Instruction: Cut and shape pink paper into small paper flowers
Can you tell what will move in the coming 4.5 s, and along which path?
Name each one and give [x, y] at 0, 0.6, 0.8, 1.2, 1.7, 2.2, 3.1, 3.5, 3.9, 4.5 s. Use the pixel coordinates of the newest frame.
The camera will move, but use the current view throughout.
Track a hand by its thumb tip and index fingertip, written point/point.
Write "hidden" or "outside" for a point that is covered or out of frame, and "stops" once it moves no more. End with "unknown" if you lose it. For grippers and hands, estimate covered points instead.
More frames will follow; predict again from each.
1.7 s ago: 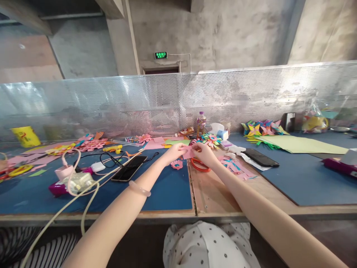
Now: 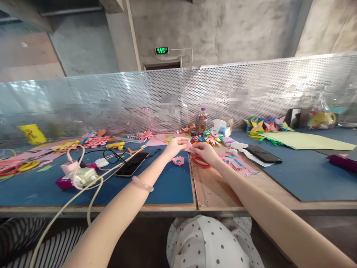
right hand: [190, 148]/[191, 150] [190, 150]/[190, 151] [191, 146]/[191, 149] [195, 143]/[193, 144] [194, 144]/[193, 146] [194, 144]/[193, 144] [196, 142]/[194, 144] [196, 143]/[196, 144] [198, 141]/[197, 145] [189, 150]/[195, 156]

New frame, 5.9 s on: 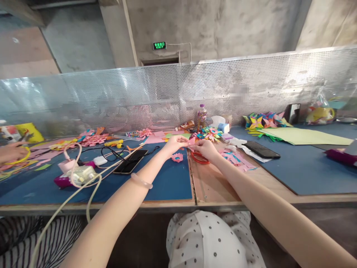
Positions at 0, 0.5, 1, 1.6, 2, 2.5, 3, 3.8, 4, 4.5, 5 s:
folded pink paper: [191, 142] [190, 146] [189, 147] [189, 139] [184, 136] [182, 132] [194, 138] [197, 141] [196, 140] [177, 130] [172, 125]
red and yellow handled scissors: [199, 156] [199, 156] [199, 156] [199, 156] [198, 155] [196, 151] [196, 135] [197, 134] [197, 133] [196, 139] [194, 141]
left hand: [190, 144]/[189, 142] [191, 146]/[190, 145] [191, 145]/[191, 144] [189, 140]/[189, 140] [184, 137]/[184, 137] [182, 135]/[182, 135] [193, 141]/[194, 139] [195, 143]/[197, 144] [194, 142]/[196, 142] [179, 130]/[174, 127] [175, 127]/[167, 122]
right hand: [189, 144]/[194, 150] [190, 144]/[193, 147] [191, 144]/[192, 145] [193, 141]/[194, 149] [193, 144]/[196, 149] [194, 151]/[201, 148] [195, 141]/[197, 138] [194, 145]/[200, 136] [196, 142]/[201, 133] [194, 145]/[196, 147] [194, 149]/[195, 151]

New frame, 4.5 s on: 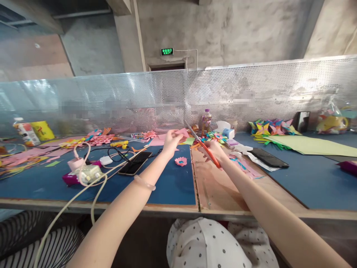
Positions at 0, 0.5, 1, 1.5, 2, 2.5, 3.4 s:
folded pink paper: [182, 133] [177, 128] stops
left hand: [184, 134]/[179, 130] [180, 130]/[173, 125] [180, 129]/[173, 125] [180, 129]/[174, 126] stops

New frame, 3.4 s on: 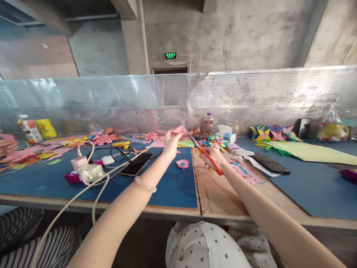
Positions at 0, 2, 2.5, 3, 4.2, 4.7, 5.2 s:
left hand: [183, 133]/[179, 129] [182, 139]/[179, 137] [182, 140]/[182, 139] [180, 133]/[181, 136] stops

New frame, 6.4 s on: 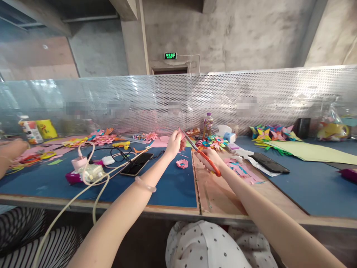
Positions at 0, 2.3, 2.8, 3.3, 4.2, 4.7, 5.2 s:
folded pink paper: [182, 136] hidden hidden [184, 142] [173, 148] [175, 150] [176, 150]
red and yellow handled scissors: [199, 151] [212, 140] [216, 138] [215, 140] [204, 149] stops
right hand: [197, 155]/[203, 161] [209, 142]/[214, 147] [212, 140]/[215, 145] [210, 141]/[210, 148] [205, 152]/[208, 155] stops

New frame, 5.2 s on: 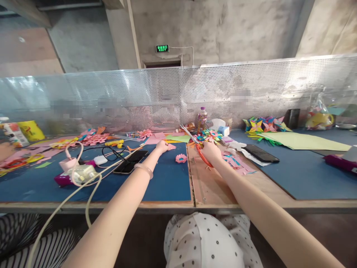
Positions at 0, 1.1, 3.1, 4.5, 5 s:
folded pink paper: [170, 147] [190, 144] stops
red and yellow handled scissors: [197, 144] [202, 137] hidden [202, 137] [203, 136]
left hand: [173, 150]/[173, 149] [191, 140]/[192, 142] [192, 145]/[196, 143] [193, 145]/[192, 145] [194, 146]/[193, 144]
right hand: [197, 147]/[201, 149] [196, 143]/[199, 142] unknown

